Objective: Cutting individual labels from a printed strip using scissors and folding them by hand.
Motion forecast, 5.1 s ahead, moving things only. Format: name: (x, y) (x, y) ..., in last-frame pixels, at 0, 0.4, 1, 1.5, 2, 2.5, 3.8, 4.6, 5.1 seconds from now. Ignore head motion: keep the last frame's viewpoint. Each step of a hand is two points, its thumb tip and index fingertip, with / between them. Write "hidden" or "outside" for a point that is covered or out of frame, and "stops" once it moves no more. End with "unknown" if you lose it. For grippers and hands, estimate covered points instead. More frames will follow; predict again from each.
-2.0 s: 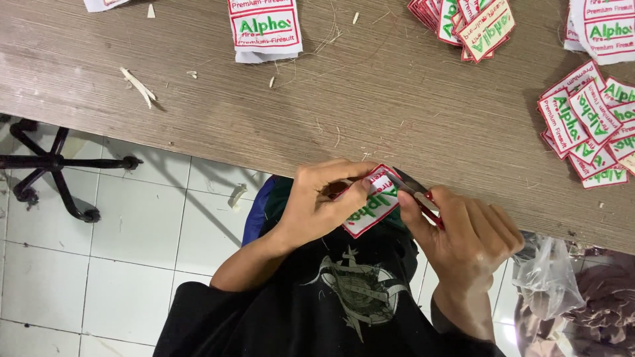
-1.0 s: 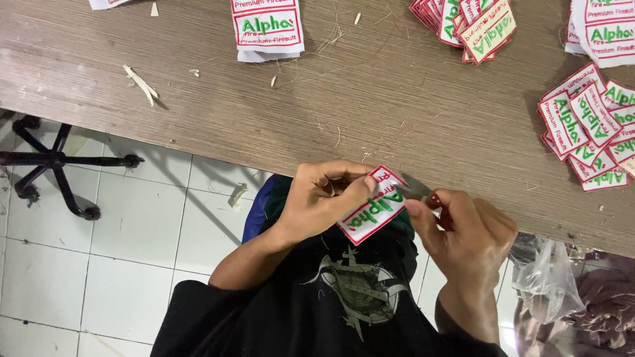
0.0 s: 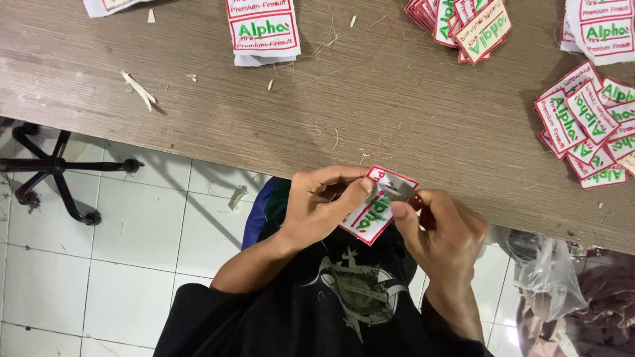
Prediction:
white Alpha label with red border: (376, 205) (382, 197) (381, 190) (381, 195) (375, 202) (375, 201) (377, 208) (372, 199) (378, 190)
red-handled thread snips: (415, 200) (417, 196) (441, 210) (409, 194) (406, 197) (408, 197) (423, 199) (415, 187) (426, 186)
left hand: (368, 183)/(373, 176) (366, 182)/(375, 168) (359, 177)/(355, 132) (365, 179)/(352, 126) (366, 187)/(350, 126) (369, 188)/(355, 126) (379, 194)/(358, 126) (367, 171)/(378, 172) (381, 178)/(380, 170)
right hand: (396, 199)/(414, 210) (396, 195)/(419, 206) (432, 217)/(436, 220) (391, 195)/(412, 204) (393, 192)/(408, 208) (385, 191)/(408, 208) (368, 202)/(408, 161) (390, 181)/(400, 166) (405, 174)/(405, 183)

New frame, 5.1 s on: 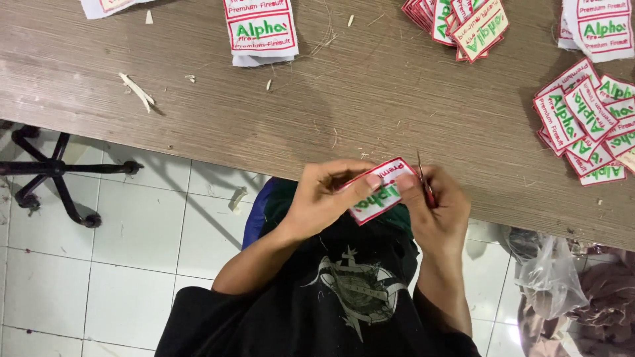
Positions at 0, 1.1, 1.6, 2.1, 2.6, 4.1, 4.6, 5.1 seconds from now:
white Alpha label with red border: (378, 190) (372, 194) (376, 203) (380, 197) (381, 200) (368, 197) (363, 201) (363, 203)
red-handled thread snips: (426, 185) (411, 190) (424, 193) (417, 191) (423, 193) (421, 193) (410, 196) (409, 195)
right hand: (405, 173)/(405, 183) (398, 183)/(412, 196) (396, 187)/(423, 178) (402, 188)/(419, 195) (425, 193)/(419, 204) (402, 186)/(419, 201) (398, 189)/(412, 208) (396, 188)/(411, 206)

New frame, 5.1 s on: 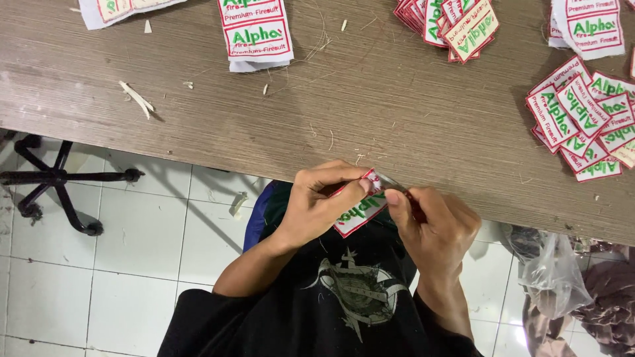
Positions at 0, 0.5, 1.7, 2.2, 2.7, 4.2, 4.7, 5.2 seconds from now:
white Alpha label with red border: (358, 202) (357, 198) (363, 190) (369, 191) (380, 182) (378, 175) (381, 175) (373, 183)
red-handled thread snips: (405, 193) (411, 199) (412, 193) (422, 190) (437, 181) (399, 186) (407, 190) (424, 183)
left hand: (368, 183)/(375, 174) (383, 201)/(386, 174) (379, 176)/(386, 162) (357, 154)/(358, 144) (373, 194)/(374, 174) (364, 180)/(358, 141) (358, 180)/(347, 139) (378, 188)/(373, 153)
right hand: (391, 187)/(407, 205) (388, 191)/(395, 205) (411, 192)/(413, 184) (399, 176)/(398, 189) (412, 173)/(409, 182) (389, 184)/(400, 200) (387, 187)/(404, 204) (400, 176)/(401, 192)

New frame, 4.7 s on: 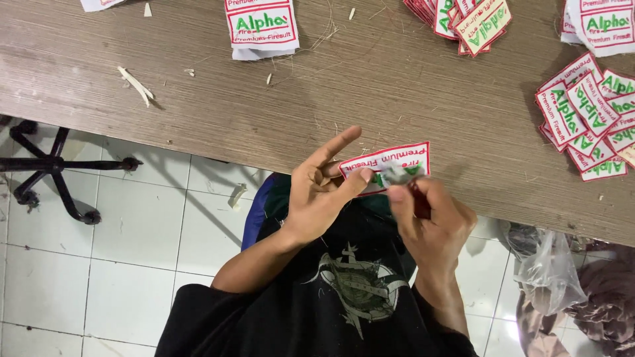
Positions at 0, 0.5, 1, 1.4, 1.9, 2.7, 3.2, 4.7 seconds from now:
white Alpha label with red border: (387, 170) (379, 178) (375, 168) (376, 166) (373, 171) (374, 175) (409, 167) (377, 191)
red-handled thread snips: (413, 185) (430, 179) (422, 181) (414, 185) (410, 191) (414, 185) (459, 174) (426, 181)
left hand: (364, 174)/(354, 132) (385, 183)/(380, 147) (373, 167)/(378, 158) (373, 166)/(374, 157) (371, 171)/(373, 167) (373, 174)/(375, 166) (377, 203)/(383, 194) (375, 187)/(387, 176)
right hand: (393, 182)/(409, 200) (406, 171)/(407, 188) (416, 182)/(421, 189) (401, 184)/(417, 188) (392, 187)/(410, 194) (410, 178)/(415, 199) (433, 169)/(427, 177) (404, 170)/(406, 183)

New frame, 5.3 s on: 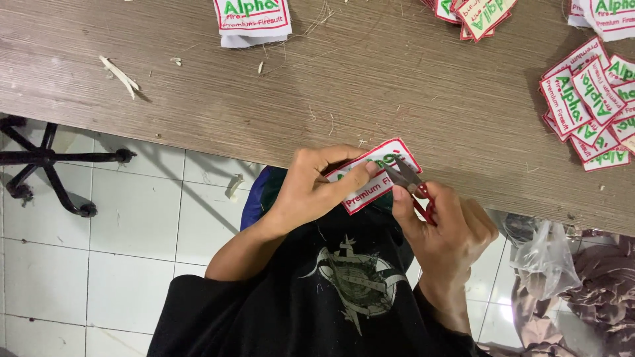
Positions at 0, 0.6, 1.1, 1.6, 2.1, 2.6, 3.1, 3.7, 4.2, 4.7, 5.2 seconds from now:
white Alpha label with red border: (373, 176) (383, 185) (384, 182) (376, 177) (380, 182) (375, 188) (374, 180) (372, 184) (378, 181) (376, 180) (378, 188)
red-handled thread snips: (417, 187) (426, 204) (416, 177) (417, 184) (439, 182) (430, 180) (420, 189) (419, 180) (417, 187) (423, 187) (416, 186)
left hand: (371, 168)/(379, 160) (381, 178)/(389, 168) (380, 173)/(391, 171) (377, 168)/(383, 166) (378, 173)/(386, 172) (365, 135)/(347, 73) (369, 171)/(379, 174) (367, 175)/(383, 179) (372, 178)/(373, 125) (372, 177)/(366, 120) (374, 183)/(372, 128)
right hand: (400, 185)/(423, 193) (403, 181)/(414, 188) (433, 158)/(416, 157) (395, 185)/(420, 191) (434, 176)/(435, 184) (409, 177)/(408, 183) (401, 187)/(426, 190) (400, 177)/(419, 180) (398, 190)/(420, 189) (407, 186)/(427, 190) (395, 189)/(417, 193)

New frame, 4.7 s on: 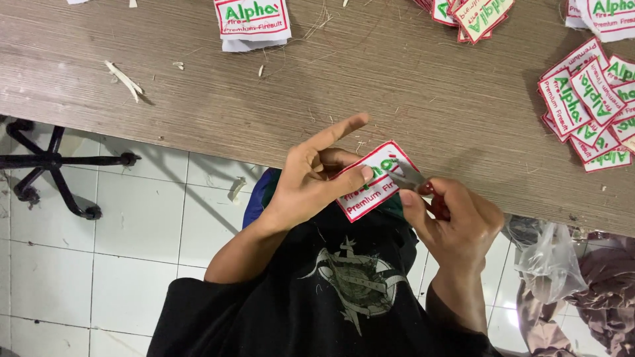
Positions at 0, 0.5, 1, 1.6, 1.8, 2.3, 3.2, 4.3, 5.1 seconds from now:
white Alpha label with red border: (374, 180) (376, 189) (376, 186) (374, 192) (377, 168) (343, 159) (346, 163) (349, 161) (362, 162)
red-handled thread snips: (422, 187) (414, 187) (410, 189) (449, 163) (453, 162) (422, 178) (418, 189) (418, 191) (453, 180)
left hand: (370, 178)/(364, 121) (372, 184)/(370, 129) (371, 179)/(363, 125) (368, 187)/(368, 139) (339, 227)/(372, 119) (376, 165)/(352, 178) (364, 174)/(354, 190) (376, 169)/(365, 180) (383, 174)/(369, 183)
right hand: (406, 187)/(426, 191) (394, 190)/(416, 193) (394, 191)/(415, 194) (426, 149)/(422, 168) (424, 155)/(420, 167) (422, 178)/(416, 171) (397, 184)/(423, 183) (398, 187)/(429, 191) (390, 219)/(444, 173)

